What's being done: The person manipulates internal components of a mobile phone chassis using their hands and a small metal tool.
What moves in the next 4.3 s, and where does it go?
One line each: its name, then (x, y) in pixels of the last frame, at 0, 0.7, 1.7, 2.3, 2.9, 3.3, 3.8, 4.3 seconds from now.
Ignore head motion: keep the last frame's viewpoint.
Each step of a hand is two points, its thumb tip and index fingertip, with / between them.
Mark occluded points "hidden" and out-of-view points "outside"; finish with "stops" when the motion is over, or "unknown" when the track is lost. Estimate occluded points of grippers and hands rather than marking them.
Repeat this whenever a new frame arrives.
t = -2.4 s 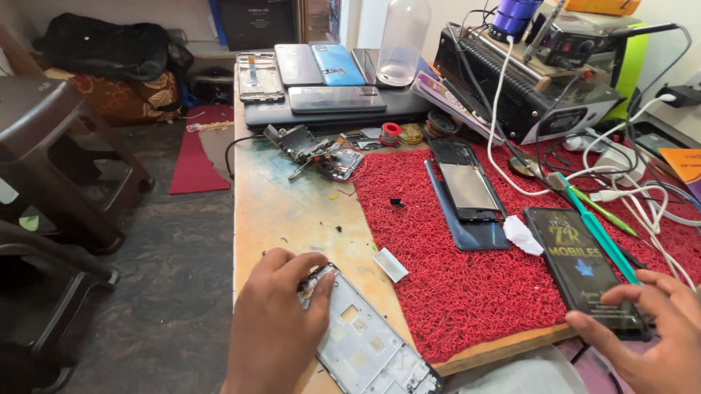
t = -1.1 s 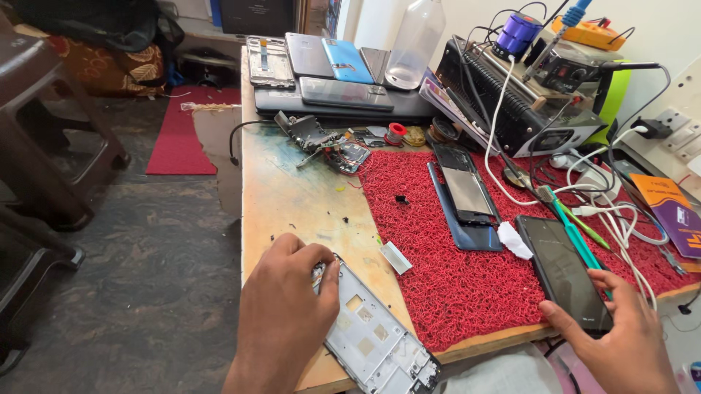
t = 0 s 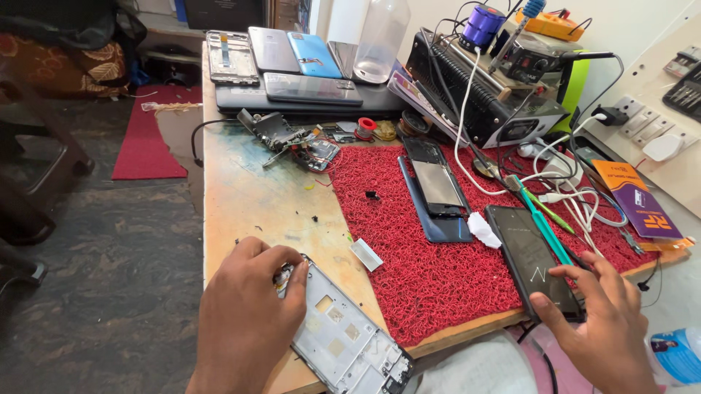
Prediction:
left hand: (307, 264)/(298, 259) (303, 265)/(296, 260) (302, 262)/(295, 257) (306, 261)/(293, 260) (306, 263)/(294, 261) (286, 256)/(290, 236) (295, 266)/(297, 253) (305, 269)/(303, 258)
right hand: (534, 302)/(557, 275) (546, 315)/(575, 283) (551, 329)/(579, 290) (548, 333)/(575, 299) (554, 332)/(587, 301) (551, 344)/(565, 314) (361, 262)/(377, 249) (350, 270)/(369, 242)

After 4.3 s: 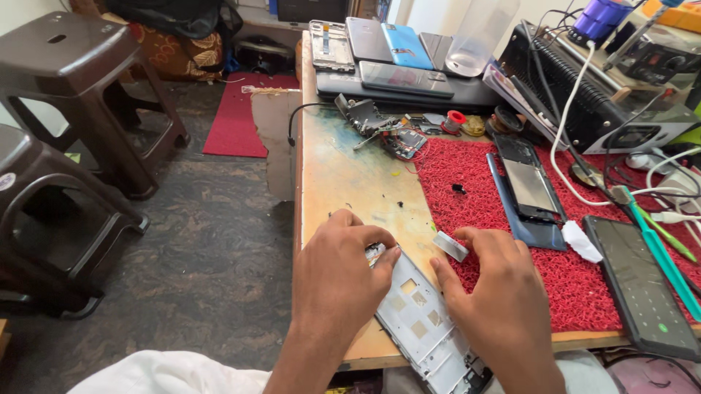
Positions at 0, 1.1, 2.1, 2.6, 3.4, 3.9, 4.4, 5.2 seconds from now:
silver phone chassis frame: (422, 320) (421, 320) (420, 325) (402, 317) (392, 310) stops
small metal razor blade: (450, 246) (450, 254) (425, 276) (400, 265) (395, 265) stops
left hand: (395, 253)/(393, 242) (397, 250)/(389, 249) (381, 249)/(375, 251) (371, 249)/(365, 252) (367, 242)/(360, 251) (357, 234)/(358, 249) (355, 232)/(359, 246) (330, 217)/(344, 232)
right hand: (438, 261)/(460, 236) (445, 264)/(455, 246) (419, 285)/(428, 264) (398, 274)/(401, 246) (391, 274)/(395, 250) stops

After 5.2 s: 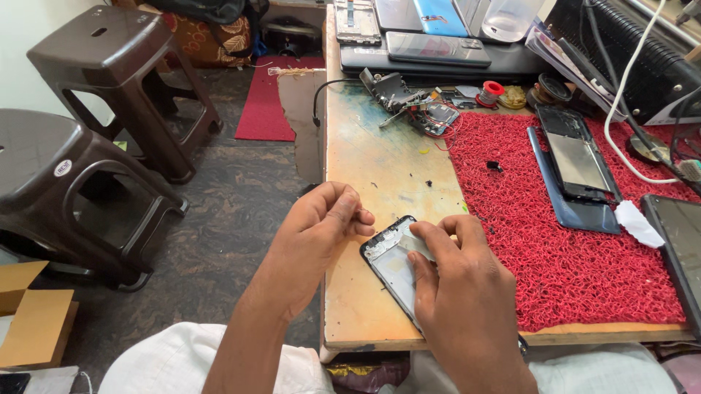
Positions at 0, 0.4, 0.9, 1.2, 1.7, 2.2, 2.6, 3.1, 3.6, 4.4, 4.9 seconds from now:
small metal razor blade: (415, 245) (416, 247) (418, 249) (418, 248) (419, 248) (417, 246) (426, 242) (444, 239) (438, 240) (429, 240) (428, 244)
left hand: (349, 194)/(364, 210) (355, 202)/(363, 211) (365, 208)/(371, 217) (365, 206)/(372, 215) (367, 221)/(373, 213) (370, 225)/(374, 213) (381, 231)/(376, 215) (381, 228)/(377, 214) (377, 218)/(375, 207) (382, 231)/(382, 208) (387, 241)/(389, 216)

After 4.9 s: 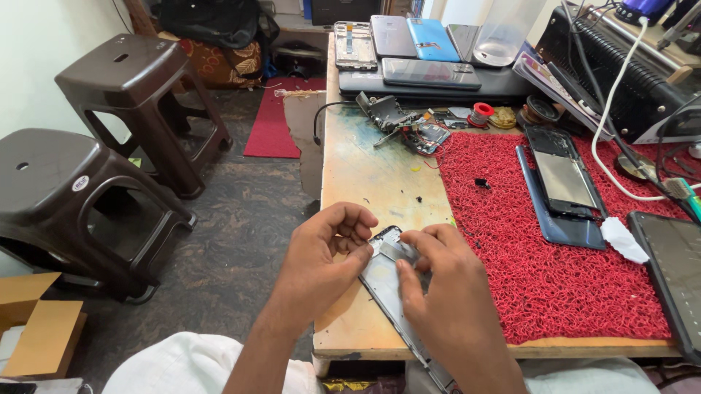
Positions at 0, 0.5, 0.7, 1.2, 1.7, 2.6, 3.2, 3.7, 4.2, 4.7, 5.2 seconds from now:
silver phone chassis frame: (400, 301) (411, 300) (410, 301) (423, 302) (434, 307) (427, 313) (444, 283) (440, 296) (437, 285) (429, 206) (403, 184)
small metal razor blade: (395, 253) (407, 251) (408, 250) (407, 244) (407, 244) (407, 244) (407, 244) (407, 244) (407, 244) (407, 244) (385, 169)
thin yellow adhesive strip: hidden hidden hidden (369, 246) (375, 253) hidden hidden hidden hidden (407, 277) (378, 255)
left hand: (371, 252)/(373, 228) (367, 250)/(369, 227) (366, 249)/(367, 227) (365, 241)/(363, 227) (369, 246)/(368, 232) (368, 248)/(370, 233) (398, 242)/(406, 224) (398, 264)/(404, 248) (395, 276)/(400, 258) (405, 290)/(407, 248) (387, 284)/(392, 216)
right hand: (402, 265)/(403, 235) (397, 263)/(402, 249) (398, 263)/(401, 241) (456, 262)/(456, 228) (644, 291)/(699, 281) (644, 325)/(690, 311) (600, 305)/(619, 274) (470, 320)/(472, 282) (474, 339)/(463, 252) (434, 250)/(443, 195) (407, 209)/(417, 194)

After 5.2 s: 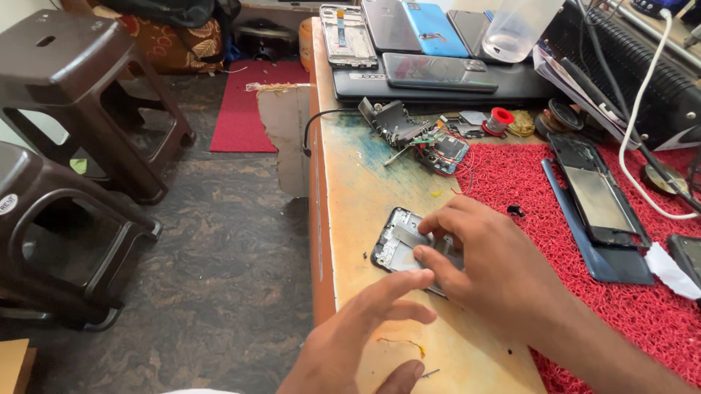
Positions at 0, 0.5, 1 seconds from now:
small metal razor blade: (410, 238) (390, 230) (435, 333)
left hand: (417, 369)/(415, 283) (386, 344)/(381, 300) (403, 390)/(404, 351)
right hand: (417, 255)/(424, 232) (403, 247)/(415, 239) (450, 347)/(434, 315)

